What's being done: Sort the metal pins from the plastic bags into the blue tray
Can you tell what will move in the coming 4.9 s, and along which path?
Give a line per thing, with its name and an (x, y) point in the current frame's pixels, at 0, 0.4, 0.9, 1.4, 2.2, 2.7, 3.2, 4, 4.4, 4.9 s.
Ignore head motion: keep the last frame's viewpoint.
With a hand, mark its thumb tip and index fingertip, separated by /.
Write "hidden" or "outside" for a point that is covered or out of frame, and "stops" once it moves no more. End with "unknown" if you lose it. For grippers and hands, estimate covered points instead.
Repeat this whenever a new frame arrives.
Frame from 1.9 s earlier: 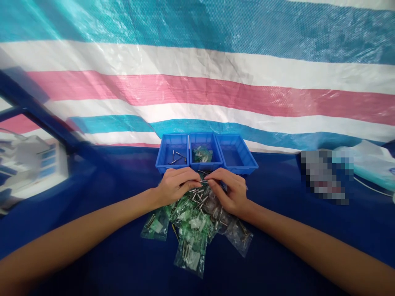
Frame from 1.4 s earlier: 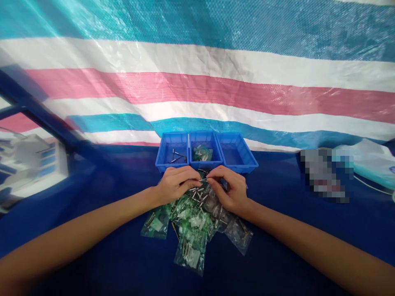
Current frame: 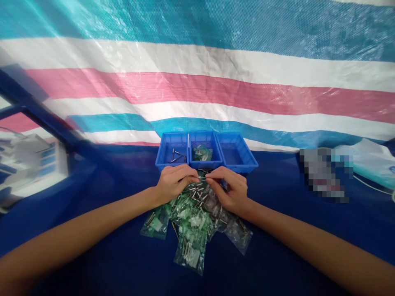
left hand: (199, 178)/(198, 180) (200, 179)/(198, 179) (199, 177)/(198, 178) (197, 176)/(198, 178) (198, 178)/(198, 179) (198, 179)/(198, 180) (200, 181)/(199, 181) (199, 179)/(200, 173) (197, 177)/(199, 169) (196, 176)/(197, 172)

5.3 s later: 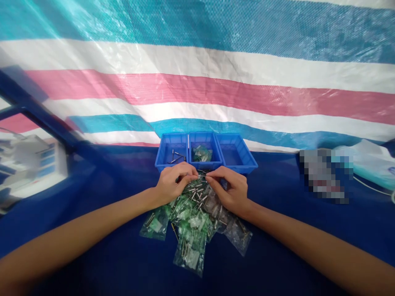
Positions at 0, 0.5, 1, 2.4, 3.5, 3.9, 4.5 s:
left hand: (196, 177)/(193, 179) (196, 178)/(195, 173) (193, 175)/(193, 173) (195, 176)/(195, 172) (197, 177)/(198, 173) (197, 179)/(201, 180) (199, 179)/(200, 178)

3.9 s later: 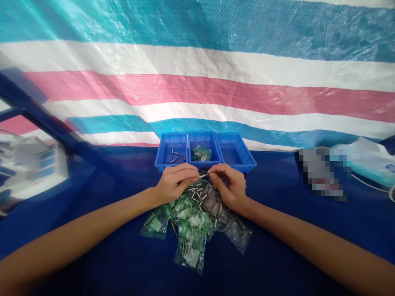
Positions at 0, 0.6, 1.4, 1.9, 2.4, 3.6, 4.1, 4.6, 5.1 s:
left hand: (196, 178)/(200, 179) (198, 178)/(200, 177) (195, 173)/(199, 169) (196, 173)/(198, 169) (196, 174)/(198, 170) (195, 173)/(197, 169) (199, 176)/(200, 173) stops

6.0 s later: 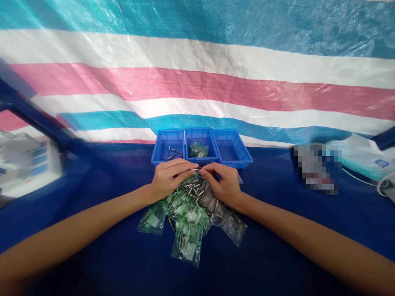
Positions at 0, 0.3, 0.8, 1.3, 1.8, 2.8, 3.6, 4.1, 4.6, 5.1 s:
left hand: (194, 172)/(199, 168) (193, 171)/(199, 168) (192, 171)/(198, 168) (193, 172)/(199, 167) (192, 171)/(199, 166) (193, 174)/(200, 170) (191, 170)/(197, 165) (192, 171)/(198, 166) (185, 169)/(194, 169) (192, 171)/(198, 168)

